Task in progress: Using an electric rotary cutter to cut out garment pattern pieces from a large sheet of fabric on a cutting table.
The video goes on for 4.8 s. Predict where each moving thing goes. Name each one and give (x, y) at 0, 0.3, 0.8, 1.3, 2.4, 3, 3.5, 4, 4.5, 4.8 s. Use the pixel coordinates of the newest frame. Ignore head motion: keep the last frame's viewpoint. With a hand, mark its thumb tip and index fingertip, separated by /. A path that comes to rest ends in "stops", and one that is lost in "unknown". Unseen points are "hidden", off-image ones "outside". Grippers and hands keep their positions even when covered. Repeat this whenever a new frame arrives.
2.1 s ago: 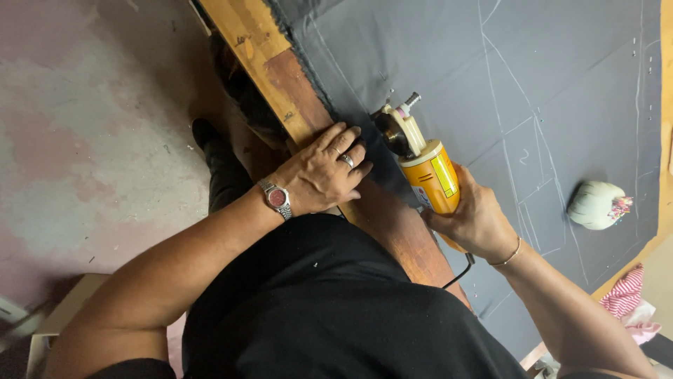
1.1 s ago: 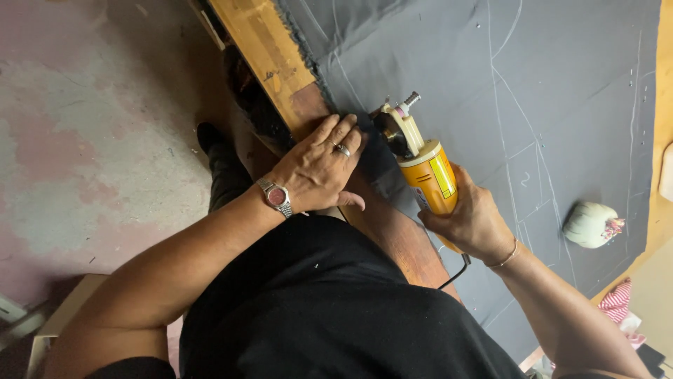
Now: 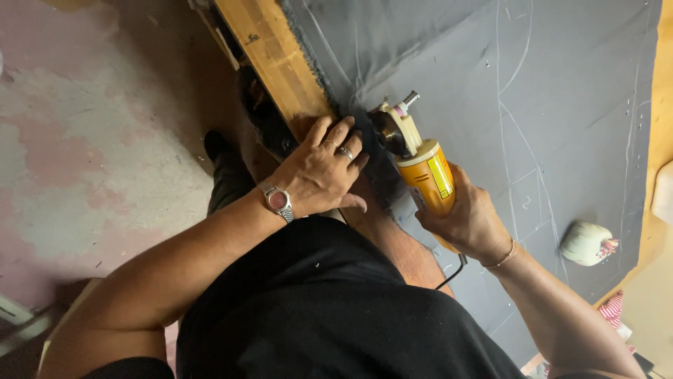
yellow electric rotary cutter: (425, 173) (421, 167) (416, 153) (410, 142) (402, 119) (397, 108) (394, 98) (391, 90) (386, 76) (381, 68)
left hand: (366, 207)/(361, 155) (368, 207)/(354, 147) (357, 205)/(356, 144) (358, 191)/(344, 121) (332, 176)/(326, 93) (328, 163)/(328, 84) (330, 164)/(330, 89) stops
right hand: (417, 213)/(438, 167) (414, 209)/(435, 161) (407, 196)/(429, 146) (406, 185)/(424, 133) (391, 163)/(417, 109) (389, 153)/(413, 96) (384, 141)/(409, 86) (382, 132)/(404, 77) (376, 120)/(399, 66) (367, 108)/(394, 56)

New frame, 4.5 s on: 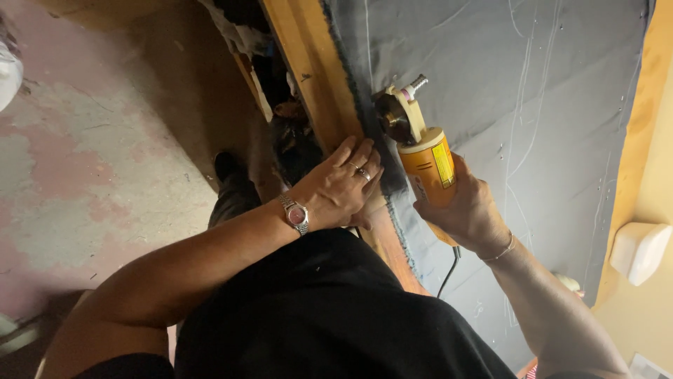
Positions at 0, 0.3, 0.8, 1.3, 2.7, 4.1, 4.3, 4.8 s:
yellow electric rotary cutter: (426, 163) (425, 159) (420, 147) (400, 96) (463, 229) (448, 240) stops
long gray fabric strip: hidden (386, 173) (386, 173) (382, 175) (382, 217) outside outside hidden
left hand: (373, 233)/(377, 169) (374, 233)/(376, 171) (368, 231)/(378, 170) (370, 220)/(375, 170) (334, 225)/(337, 213) (392, 376)/(391, 360) (363, 338)/(376, 313) unknown
right hand: (418, 203)/(439, 159) (414, 195)/(437, 152) (413, 187)/(435, 135) (356, 155)/(375, 106) (442, 259)/(492, 242) outside outside outside

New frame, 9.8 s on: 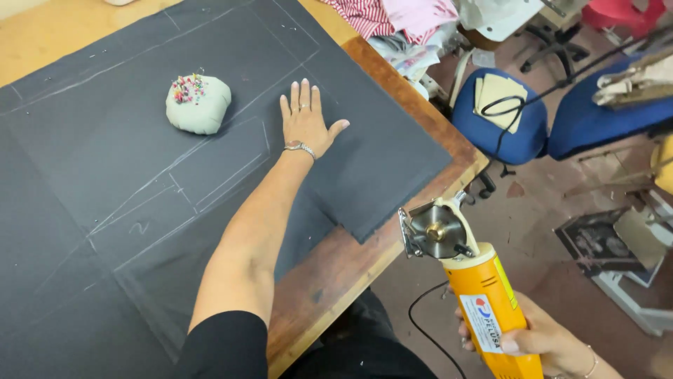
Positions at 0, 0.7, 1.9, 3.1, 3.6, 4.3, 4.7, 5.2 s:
yellow electric rotary cutter: (484, 295) (471, 285) outside outside outside outside outside outside
left hand: (347, 121)/(313, 90) (388, 124)/(356, 80) outside outside outside outside outside outside
right hand: (502, 336)/(453, 290) (491, 328)/(455, 293) outside outside outside outside outside outside

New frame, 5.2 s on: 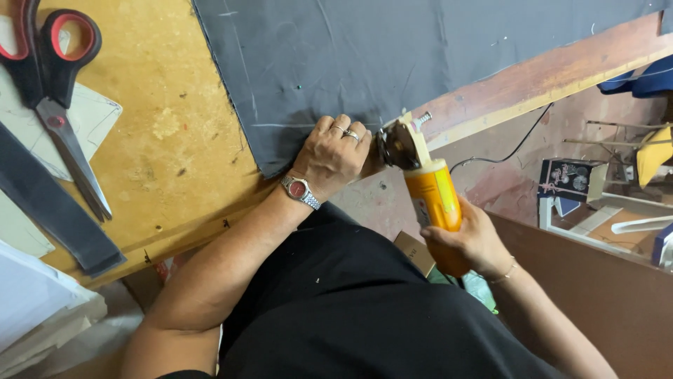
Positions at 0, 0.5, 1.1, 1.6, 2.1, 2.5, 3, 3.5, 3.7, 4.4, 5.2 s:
yellow electric rotary cutter: (431, 195) (484, 181) (427, 272) (424, 260) (421, 253) (414, 244) (409, 229) (401, 205) (397, 193) (380, 105) (503, 282)
triangular gray fabric scrap: hidden hidden hidden hidden hidden hidden hidden hidden hidden (307, 131) (336, 134)
left hand: (362, 135)/(359, 143) (374, 152)/(369, 156) (378, 208)/(371, 204) (372, 205)/(364, 203) (358, 222)/(361, 199) (322, 234)/(347, 200) (314, 235)/(341, 199) (313, 236)/(339, 198) (311, 238)/(338, 197) (308, 237)/(331, 195) (328, 151)/(331, 148)
right hand: (416, 235)/(431, 214) (497, 222)/(484, 191) (418, 319)/(427, 286) (417, 303)/(426, 273) (416, 298)/(422, 263) (407, 291)/(415, 252) (399, 277)/(410, 238) (392, 255)/(406, 216) (387, 243)/(403, 205) (347, 168)/(367, 133) (508, 319)/(474, 278)

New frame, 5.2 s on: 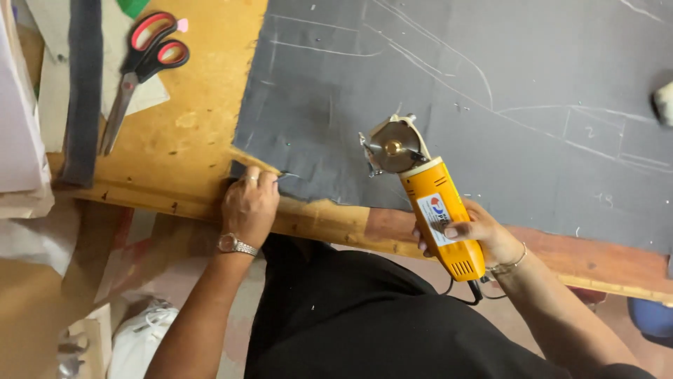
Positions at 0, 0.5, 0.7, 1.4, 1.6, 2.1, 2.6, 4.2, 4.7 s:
yellow electric rotary cutter: (433, 205) (492, 254) (487, 279) (649, 249) outside outside outside hidden outside
triangular gray fabric scrap: (252, 175) (180, 136) (169, 144) (351, 14) outside outside outside hidden hidden
large chalk-marked gray fabric sheet: (484, 100) (484, 100) (484, 100) (484, 100) (484, 100) (484, 100) (484, 100) outside outside
left hand: (274, 184)/(271, 182) (176, 167)/(173, 169) (134, 162)/(134, 153) (339, 6)/outside outside outside outside outside outside
right hand: (443, 233)/(416, 215) (501, 283)/(473, 261) (492, 306)/(465, 278) (658, 277)/(612, 245) outside outside outside unknown

